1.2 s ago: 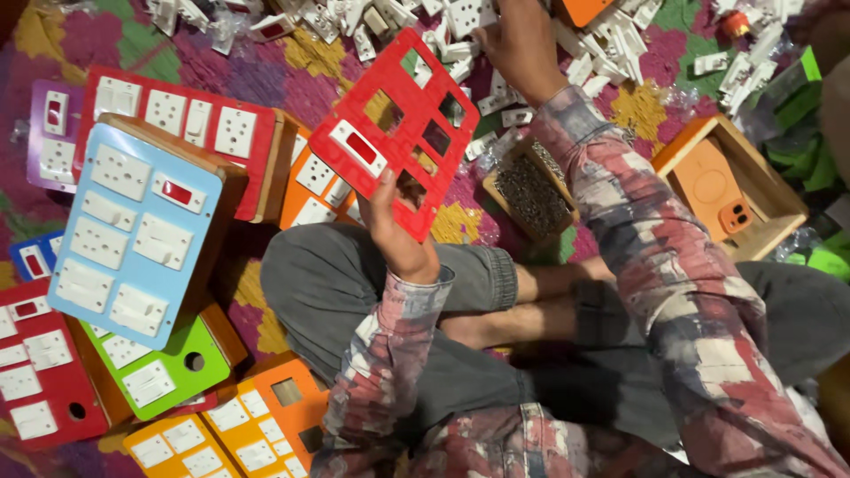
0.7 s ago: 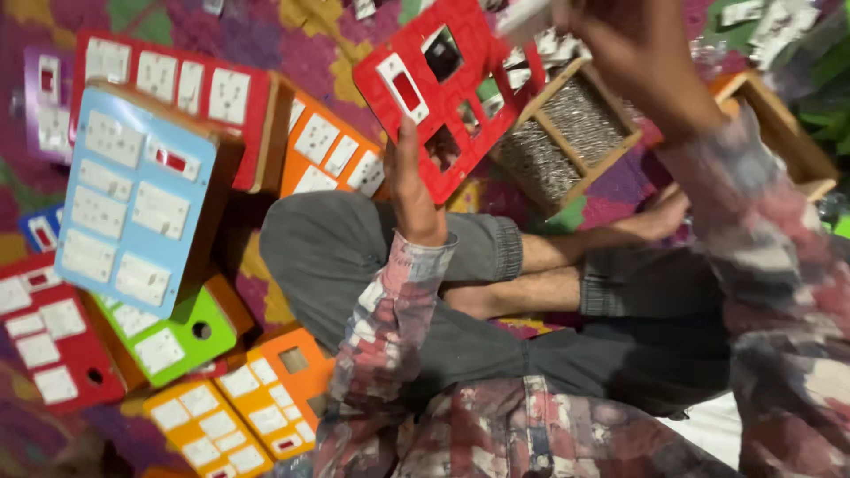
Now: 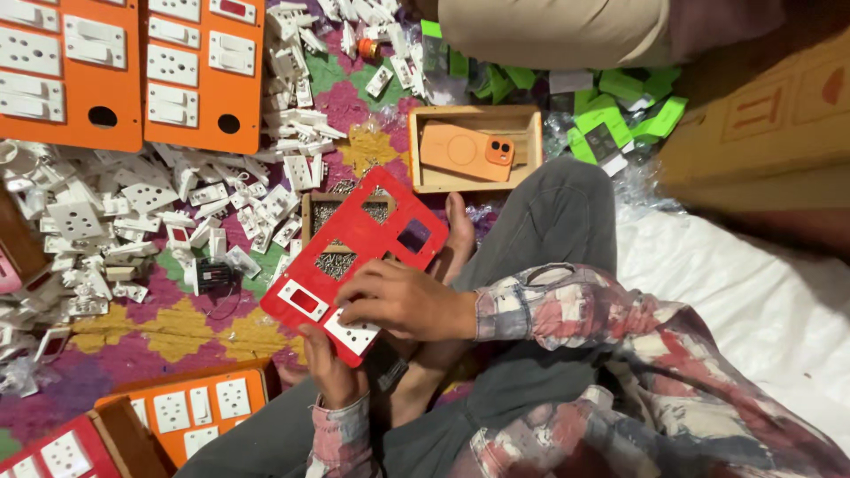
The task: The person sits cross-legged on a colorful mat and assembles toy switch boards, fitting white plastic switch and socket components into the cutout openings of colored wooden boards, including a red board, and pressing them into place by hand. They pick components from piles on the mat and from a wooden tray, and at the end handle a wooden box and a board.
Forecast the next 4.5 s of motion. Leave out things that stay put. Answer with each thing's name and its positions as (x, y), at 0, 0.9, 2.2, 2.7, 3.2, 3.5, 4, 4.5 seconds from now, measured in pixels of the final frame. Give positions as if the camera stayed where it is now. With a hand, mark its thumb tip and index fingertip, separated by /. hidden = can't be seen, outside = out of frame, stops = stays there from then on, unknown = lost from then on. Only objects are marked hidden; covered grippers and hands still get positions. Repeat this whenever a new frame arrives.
red switch board panel with cutouts: (355, 263) (343, 256) (325, 280) (331, 266) (351, 257) (352, 257) (361, 258) (368, 260)
white plastic socket: (352, 331) (340, 308) (315, 334) (328, 321) (340, 325) (339, 326) (353, 324) (362, 324)
left hand: (299, 329)/(323, 301) (337, 312)/(328, 295) (297, 344)/(286, 322) (315, 326)/(305, 315) (334, 327)/(323, 305) (336, 327)/(323, 306) (349, 324)/(338, 303) (360, 323)/(351, 301)
right hand: (362, 329)/(346, 318) (356, 323)/(344, 313) (356, 280)/(348, 265) (389, 312)/(370, 319) (359, 318)/(355, 316) (360, 320)/(354, 317) (361, 311)/(355, 305) (356, 314)/(356, 308)

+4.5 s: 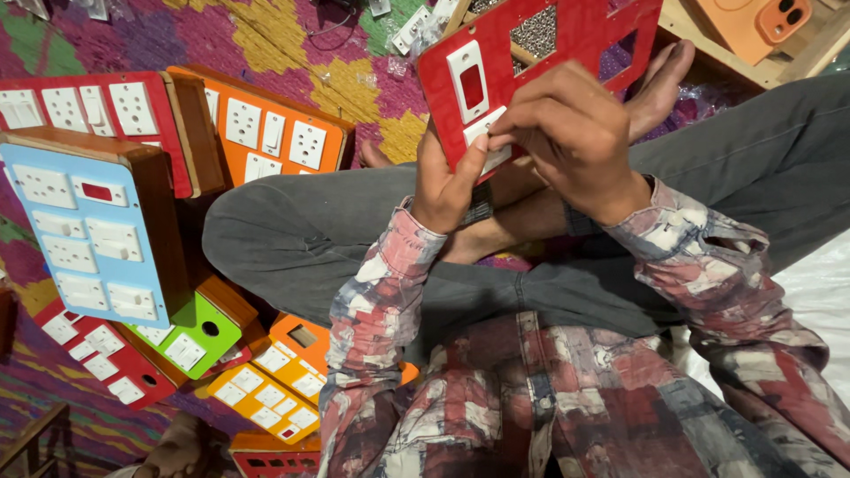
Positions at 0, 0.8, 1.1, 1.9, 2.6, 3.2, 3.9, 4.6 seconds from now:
red switch board panel with cutouts: (535, 66) (533, 43) (531, 47) (501, 60) (477, 135) (471, 130) (436, 115) (424, 111)
white plastic socket: (489, 141) (485, 146) (483, 141) (540, 76) (516, 71) (512, 65) (460, 31) (444, 22)
orange smartphone: (754, 20) (754, 20) (754, 20) (754, 20) (754, 20) (754, 20) outside outside
left hand: (481, 140)/(482, 108) (470, 124)/(475, 87) (464, 117)/(469, 84) (430, 173)/(453, 107) (424, 124)/(437, 113) (436, 145)/(474, 108) (378, 134)/(434, 70) (349, 115)/(393, 49)
right hand: (498, 125)/(507, 118) (486, 120)/(501, 108) (487, 120)/(497, 98) (545, 111)/(542, 63) (522, 99)/(506, 91) (503, 94)/(508, 62) unknown

